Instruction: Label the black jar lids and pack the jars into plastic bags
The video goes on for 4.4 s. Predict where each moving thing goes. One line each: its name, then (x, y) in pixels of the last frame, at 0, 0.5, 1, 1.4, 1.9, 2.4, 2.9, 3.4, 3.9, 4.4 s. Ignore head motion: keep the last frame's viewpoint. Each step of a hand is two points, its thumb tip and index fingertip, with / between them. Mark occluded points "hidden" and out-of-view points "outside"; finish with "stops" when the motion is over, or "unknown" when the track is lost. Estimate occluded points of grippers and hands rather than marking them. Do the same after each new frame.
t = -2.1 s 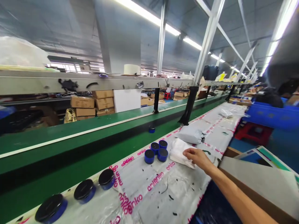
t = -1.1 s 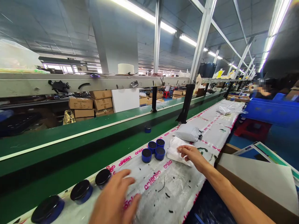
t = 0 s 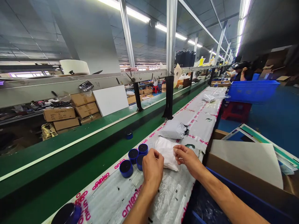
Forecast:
small clear plastic bag: (167, 152) (148, 162) (80, 204) outside (35, 220) outside outside outside outside outside
left hand: (160, 155)/(160, 157) (139, 155)/(138, 152) outside/(77, 211) outside outside outside outside outside outside outside
right hand: (172, 148)/(173, 149) (156, 158)/(155, 157) (100, 193)/(99, 181) (47, 211)/(44, 214) (58, 211)/(56, 211) outside outside outside outside outside

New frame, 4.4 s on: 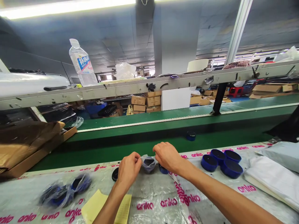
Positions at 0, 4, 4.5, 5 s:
small clear plastic bag: hidden (269, 169) (275, 172) (263, 166)
right hand: (156, 153)/(156, 154) (269, 173)/(262, 173) (278, 170)/(274, 175) (262, 161)/(259, 165)

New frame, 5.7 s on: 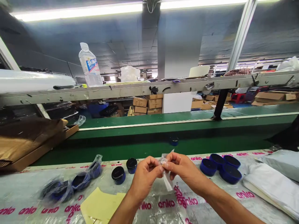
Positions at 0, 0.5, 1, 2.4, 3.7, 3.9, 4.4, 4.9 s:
small clear plastic bag: (166, 169) (147, 165) (135, 159) (129, 156) (134, 161) (133, 162) (130, 161) (133, 162)
left hand: (165, 165)/(160, 169) (135, 164)/(137, 165) (128, 157)/(130, 153) (126, 162)/(125, 162) (129, 157)/(126, 159) (129, 157)/(126, 159) (126, 157)/(124, 161) (137, 167)/(135, 162)
right hand: (163, 162)/(168, 166) (158, 160)/(158, 161) (146, 171)/(143, 175) (139, 158)/(137, 157) (138, 152)/(137, 152) (142, 151)/(139, 151) (132, 170)/(130, 168) (134, 167)/(134, 169)

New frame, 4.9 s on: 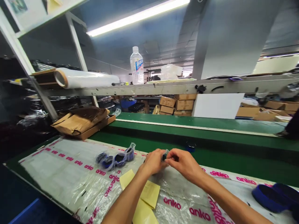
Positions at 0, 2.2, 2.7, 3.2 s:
right hand: (167, 160)/(167, 162) outside outside outside

